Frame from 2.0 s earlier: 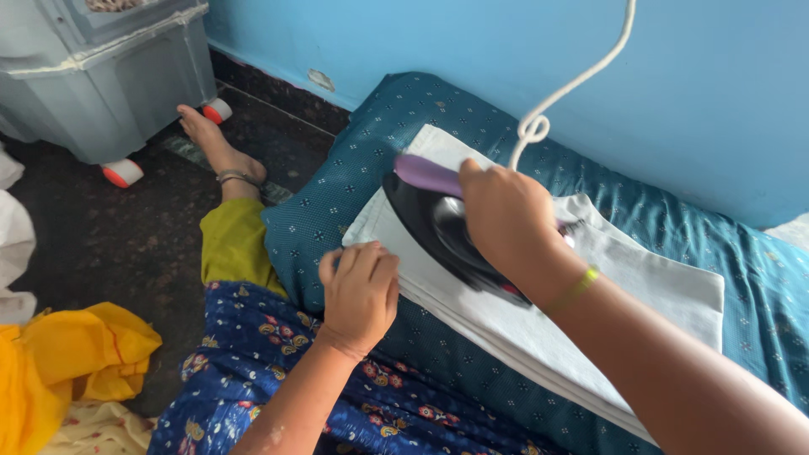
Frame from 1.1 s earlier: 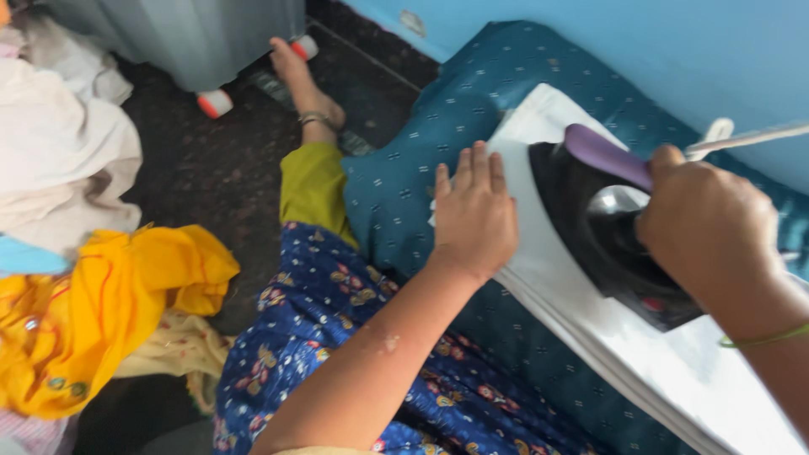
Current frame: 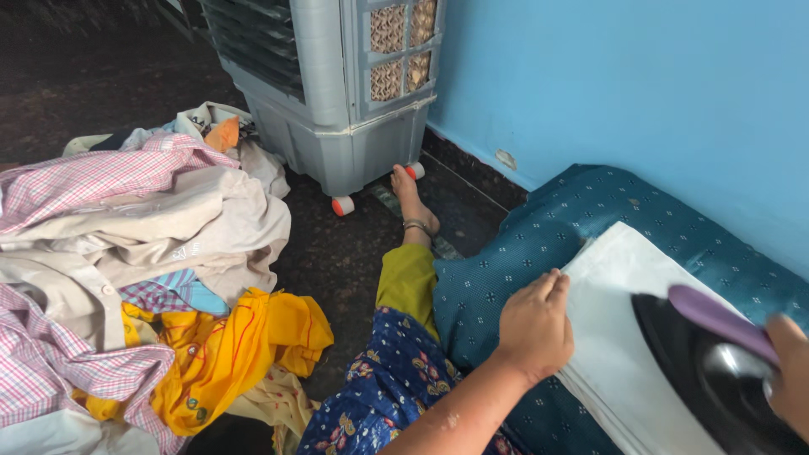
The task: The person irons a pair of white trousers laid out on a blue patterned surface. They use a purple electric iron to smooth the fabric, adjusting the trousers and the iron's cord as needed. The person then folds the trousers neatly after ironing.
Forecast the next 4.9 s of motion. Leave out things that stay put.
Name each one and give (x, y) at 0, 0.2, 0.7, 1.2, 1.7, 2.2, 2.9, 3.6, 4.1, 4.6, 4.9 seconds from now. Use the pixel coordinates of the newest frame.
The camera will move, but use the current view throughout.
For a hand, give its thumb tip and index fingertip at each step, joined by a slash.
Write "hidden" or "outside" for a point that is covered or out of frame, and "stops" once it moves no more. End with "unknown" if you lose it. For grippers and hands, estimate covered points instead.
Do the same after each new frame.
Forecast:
purple and black electric iron: (723, 369) (728, 374) (663, 343) (650, 329) (656, 380) (667, 367) (683, 355) (671, 323) (661, 286) (703, 310) (687, 275)
left hand: (564, 311)/(562, 275) (559, 310)/(558, 274) (549, 309)/(551, 266) (543, 303)/(546, 267) (541, 305)/(545, 266) (540, 303)/(546, 265) (540, 306)/(554, 282) stops
right hand: (761, 357)/(758, 330) (747, 366)/(747, 341) (705, 343)/(706, 312) (698, 328)/(697, 296) (711, 384)/(707, 357) (716, 375)/(713, 337) (734, 348)/(738, 328) (716, 301)/(712, 285) (707, 267)/(709, 251) (748, 291)/(753, 277) (727, 249)/(730, 239)

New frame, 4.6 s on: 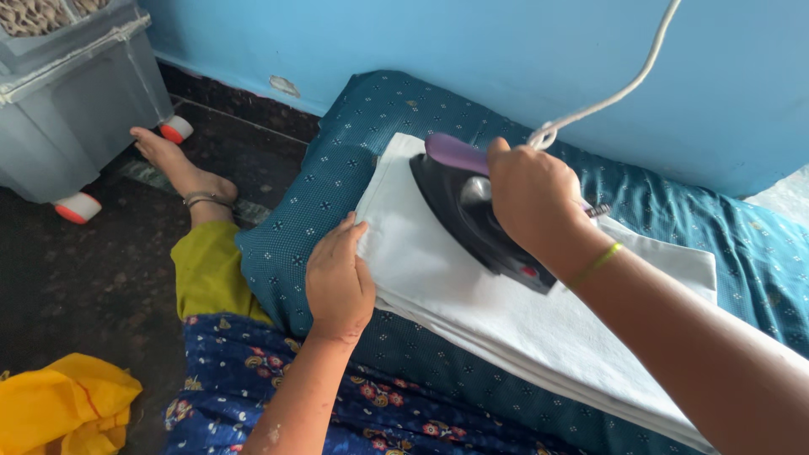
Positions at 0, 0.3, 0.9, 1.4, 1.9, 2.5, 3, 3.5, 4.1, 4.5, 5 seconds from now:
purple and black electric iron: (485, 206) (470, 178) (472, 180) (516, 305) (548, 224) (616, 298) (663, 339) (649, 269) (716, 292) (752, 357) (745, 348)
left hand: (354, 255)/(361, 226) (352, 253)/(360, 226) (352, 251)/(361, 226) (356, 254)/(363, 227) (438, 232)/(416, 190) (441, 233)/(419, 190) (444, 232)/(420, 189) (453, 232)/(425, 188) stops
right hand: (510, 178)/(511, 164) (491, 145)/(491, 134) (495, 149)/(488, 135) (538, 282)/(530, 264) (573, 202)/(569, 185) (648, 275)/(648, 260) (696, 325)/(696, 312) (678, 246)/(681, 230) (748, 270)/(753, 261) (791, 333)/(794, 322) (773, 328)/(768, 311)

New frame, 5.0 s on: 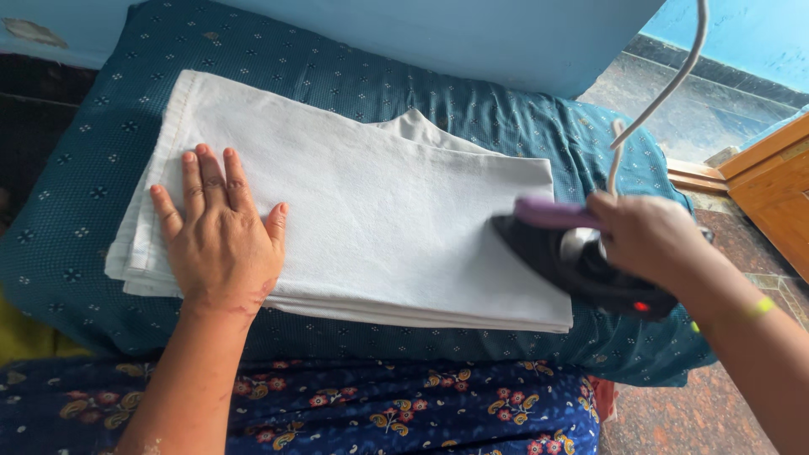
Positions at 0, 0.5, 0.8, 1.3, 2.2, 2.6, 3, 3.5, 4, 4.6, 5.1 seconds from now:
purple and black electric iron: (584, 257) (517, 204) (524, 266) (512, 202) (641, 266) (651, 221) (653, 231) stops
white trousers: (354, 217) (354, 217) (354, 217) (354, 217) (354, 217) (354, 217) (354, 217) (400, 231) (307, 156) (277, 190) (286, 187)
left hand: (283, 207)/(224, 149) (283, 204)/(225, 149) (282, 206)/(226, 150) (282, 206)/(230, 153) (281, 209)/(234, 156) (276, 211)/(230, 160) (285, 213)/(245, 161) (402, 240)/(386, 198) (172, 276)/(224, 232) (164, 267)/(121, 229) (140, 282)/(121, 233)
right hand: (605, 230)/(601, 214) (544, 175)/(541, 161) (546, 248)/(536, 227) (538, 171)/(535, 161) (659, 238)/(652, 218) (675, 188)/(699, 170) (605, 289)/(614, 277) (572, 256)/(555, 206) (212, 199)/(224, 115) (231, 271)/(182, 256) (260, 371)/(226, 290)

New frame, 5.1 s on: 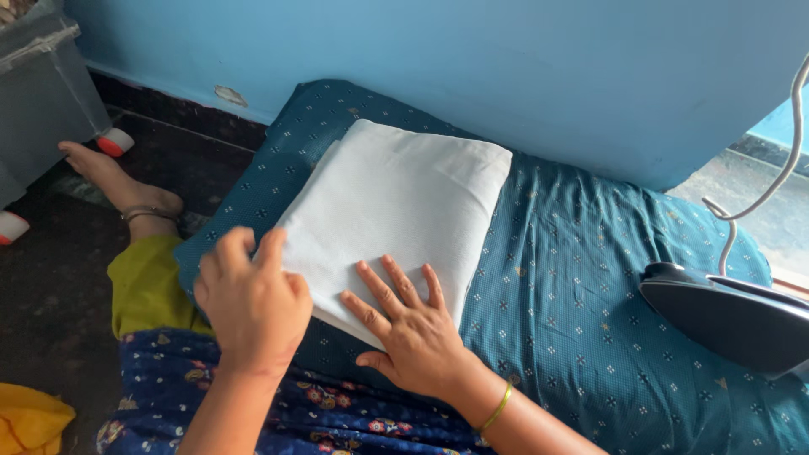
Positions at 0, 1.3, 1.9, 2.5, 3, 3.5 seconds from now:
purple and black electric iron: (731, 318) (731, 318) (734, 327) (511, 250) (496, 211) (447, 185)
white trousers: (398, 221) (389, 248) stops
left hand: (288, 273)/(285, 235) (365, 233)/(342, 187) (375, 228)/(356, 186) (375, 230)/(352, 188) (375, 228)/(351, 187) (373, 228)/(345, 188)
right hand: (352, 364)/(341, 292) (727, 265)/(739, 275) (714, 307)/(723, 284) (523, 237)/(541, 215) (504, 190)/(512, 173) (471, 162)/(474, 144)

